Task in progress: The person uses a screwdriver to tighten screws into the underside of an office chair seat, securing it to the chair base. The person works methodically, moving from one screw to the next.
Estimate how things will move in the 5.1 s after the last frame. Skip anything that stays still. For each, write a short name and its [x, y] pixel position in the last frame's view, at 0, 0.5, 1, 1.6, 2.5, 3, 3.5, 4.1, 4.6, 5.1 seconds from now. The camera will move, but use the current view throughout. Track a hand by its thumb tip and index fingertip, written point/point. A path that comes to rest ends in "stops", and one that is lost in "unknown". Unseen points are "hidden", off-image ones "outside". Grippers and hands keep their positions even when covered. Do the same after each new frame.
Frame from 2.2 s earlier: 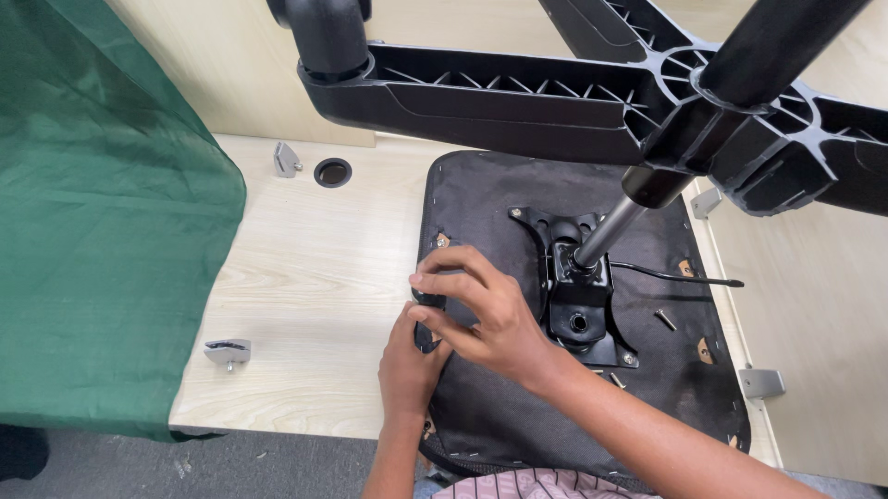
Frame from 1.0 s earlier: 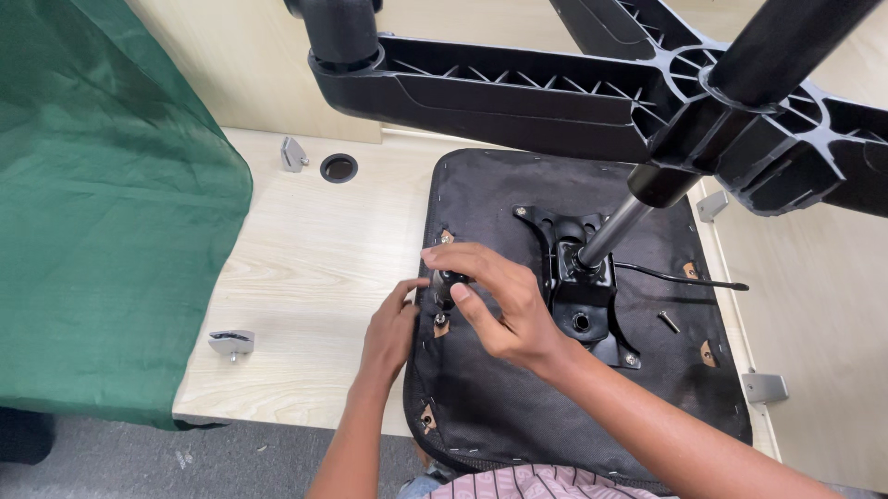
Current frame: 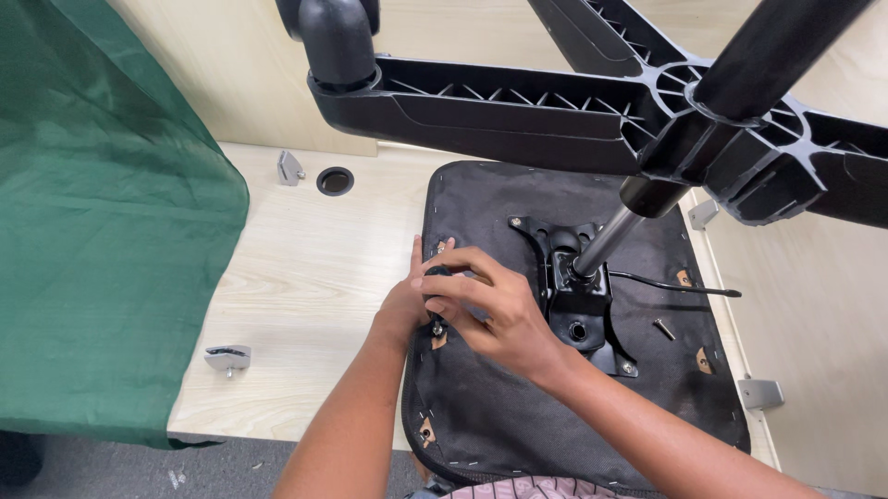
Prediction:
black-handled screwdriver: [438, 297] [439, 294] [445, 294] [445, 293] [450, 290] [495, 271] [491, 285] [490, 291] stops
left hand: [446, 290]/[467, 272] [458, 285]/[467, 261] [436, 272]/[442, 254] [443, 275]/[450, 261] [440, 273]/[448, 257] [452, 329]/[436, 329] [441, 333]/[434, 328] [446, 330]/[429, 333] [444, 334]/[431, 330] [442, 335]/[435, 323]
right hand: [428, 307]/[417, 284] [436, 300]/[426, 276] [451, 284]/[441, 251] [445, 295]/[423, 266] [441, 270]/[437, 259] [495, 224]/[486, 217] [492, 239]/[482, 229] [487, 251]/[478, 240] stops

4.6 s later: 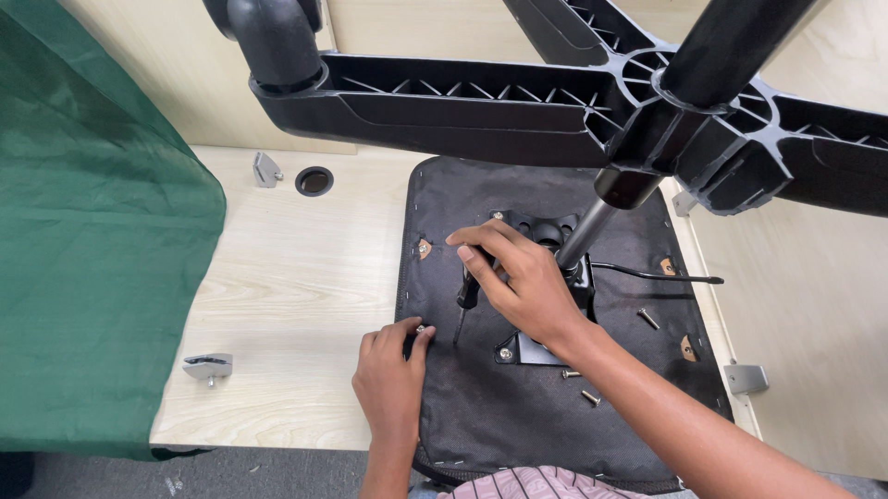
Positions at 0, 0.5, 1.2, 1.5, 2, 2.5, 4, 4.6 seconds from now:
black-handled screwdriver: [468, 294] [468, 296] [469, 299] [469, 297] [445, 291] [448, 289] [455, 288] [435, 299]
right hand: [463, 252]/[454, 242] [464, 254]/[456, 246] [466, 257]/[457, 247] [466, 254]/[458, 246] [452, 259]/[442, 246] [454, 256]/[444, 242] [464, 260]/[456, 247] [440, 282]/[432, 267]

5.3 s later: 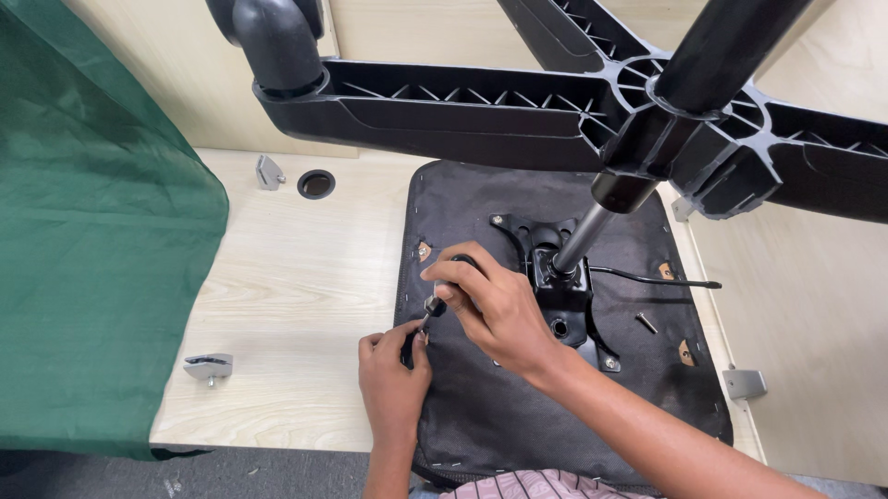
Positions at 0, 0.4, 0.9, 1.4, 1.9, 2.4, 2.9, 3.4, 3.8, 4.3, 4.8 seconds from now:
black-handled screwdriver: [436, 302] [420, 299] [413, 295] [400, 297] [407, 293] [426, 292] [423, 296] [412, 294] [411, 295] [411, 298] [419, 292]
right hand: [433, 287]/[430, 274] [402, 307]/[392, 273] [395, 311]/[385, 282] [406, 305]/[380, 278] [386, 301]/[388, 270] [400, 299]/[421, 265] [415, 286]/[397, 267] [395, 309]/[394, 289] [397, 303]/[398, 289] [395, 305]/[399, 292] [404, 279]/[409, 262]

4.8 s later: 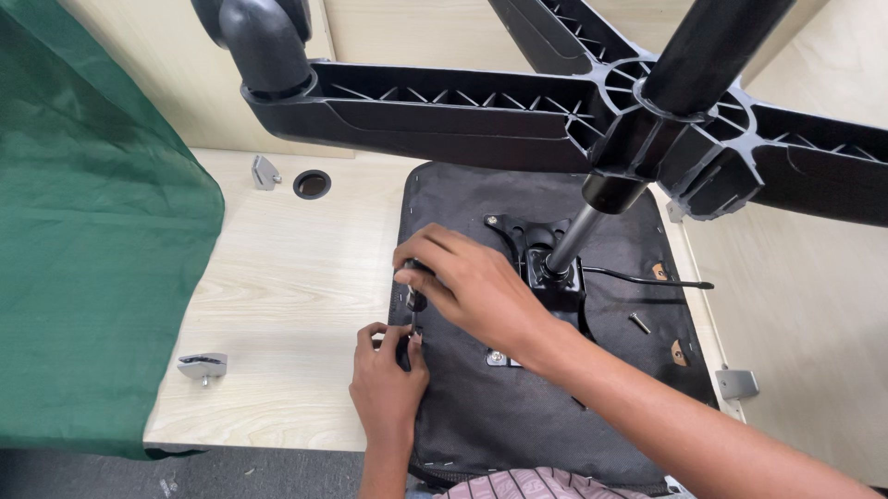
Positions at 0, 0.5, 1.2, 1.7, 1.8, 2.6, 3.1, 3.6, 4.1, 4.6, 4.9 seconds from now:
black-handled screwdriver: [415, 294] [458, 266] [463, 280] [462, 281] [461, 280] [462, 279] [475, 278] [537, 285] [566, 307] [565, 315] [565, 294]
left hand: [414, 340]/[406, 333] [421, 337]/[405, 333] [423, 323]/[406, 338] [419, 330]/[411, 329] [419, 332]/[415, 325] [421, 332]/[412, 328] [425, 343]/[409, 331] [500, 348]/[495, 339] [560, 382]/[547, 356] [572, 390]/[561, 374] [564, 387]/[554, 382]
right hand: [399, 281]/[405, 264] [470, 232]/[468, 217] [476, 245]/[471, 232] [473, 250]/[469, 236] [472, 249]/[468, 235] [474, 248]/[470, 234] [488, 240]/[481, 228] [573, 201]/[547, 212] [579, 213]/[554, 228] [571, 225]/[546, 238] [547, 246]/[540, 229]

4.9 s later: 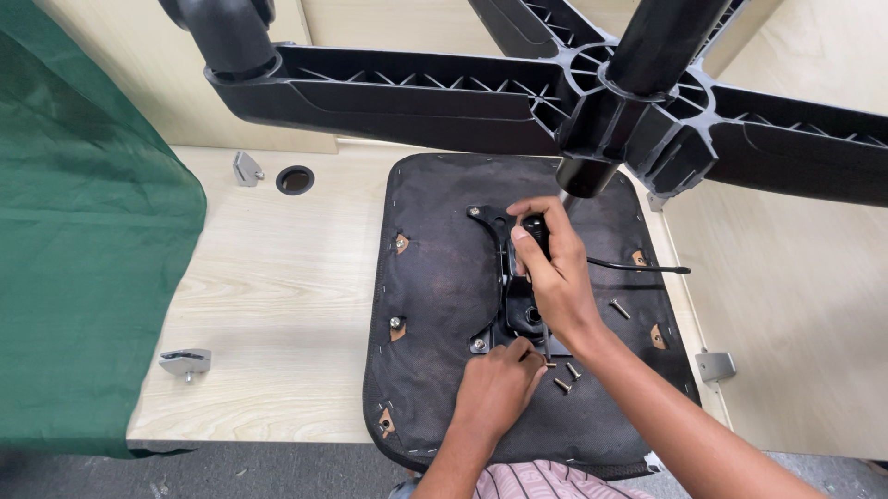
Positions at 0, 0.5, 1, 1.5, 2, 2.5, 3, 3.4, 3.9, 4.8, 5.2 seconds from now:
black-handled screwdriver: [537, 277] [522, 295] [526, 314] [515, 314] [520, 312] [518, 311] [515, 307] [517, 305] [516, 307] stops
silver screw: [547, 365] [484, 380] [393, 406] [389, 418] [388, 420] [381, 416] [387, 408] [389, 424] stops
left hand: [544, 372]/[534, 368] [476, 390]/[469, 384] [400, 412]/[393, 399] [395, 425]/[392, 401] [391, 426]/[389, 412] [371, 429]/[375, 408] [385, 430]/[387, 414] [399, 439]/[384, 422] [390, 437]/[379, 410] [388, 426]/[389, 412] [389, 428]/[385, 415]
right hand: [518, 231]/[512, 215] [504, 273]/[504, 262] [518, 301]/[525, 276] [502, 303]/[505, 275] [508, 300]/[512, 272] [505, 298]/[510, 271] [500, 298]/[502, 275] [502, 295]/[503, 273] [502, 294]/[504, 272] [500, 298]/[499, 277] [498, 299]/[497, 275]

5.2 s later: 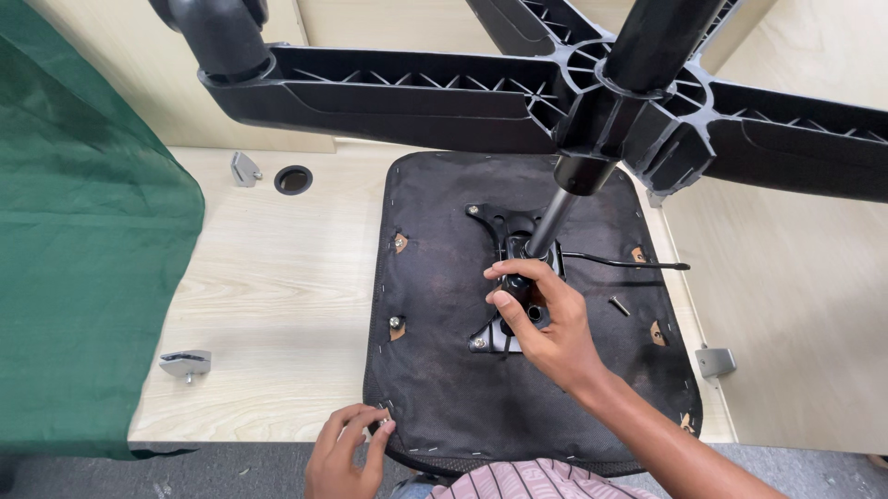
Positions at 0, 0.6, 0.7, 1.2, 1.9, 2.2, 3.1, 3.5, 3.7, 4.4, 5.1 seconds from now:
black-handled screwdriver: [511, 308] [438, 359] [422, 368] [402, 373] [402, 378] [400, 377] [419, 360] [418, 360] [418, 362] [397, 389] [365, 423]
left hand: [388, 426]/[384, 413] [421, 299]/[412, 267] [423, 302]/[412, 266] [425, 304]/[411, 267] [428, 305]/[411, 268] [426, 304]/[411, 267] [427, 316]/[407, 268] [361, 397]/[367, 402] [380, 429]/[379, 421] [387, 430]/[383, 415] [370, 413]/[362, 390]
right hand: [495, 296]/[494, 272] [440, 340]/[436, 306] [426, 351]/[421, 322] [404, 358]/[405, 335] [401, 363]/[400, 337] [394, 368]/[398, 331] [408, 327]/[435, 305] [406, 333]/[431, 307] [405, 332]/[430, 305] [366, 409]/[373, 367] [367, 462]/[342, 444]

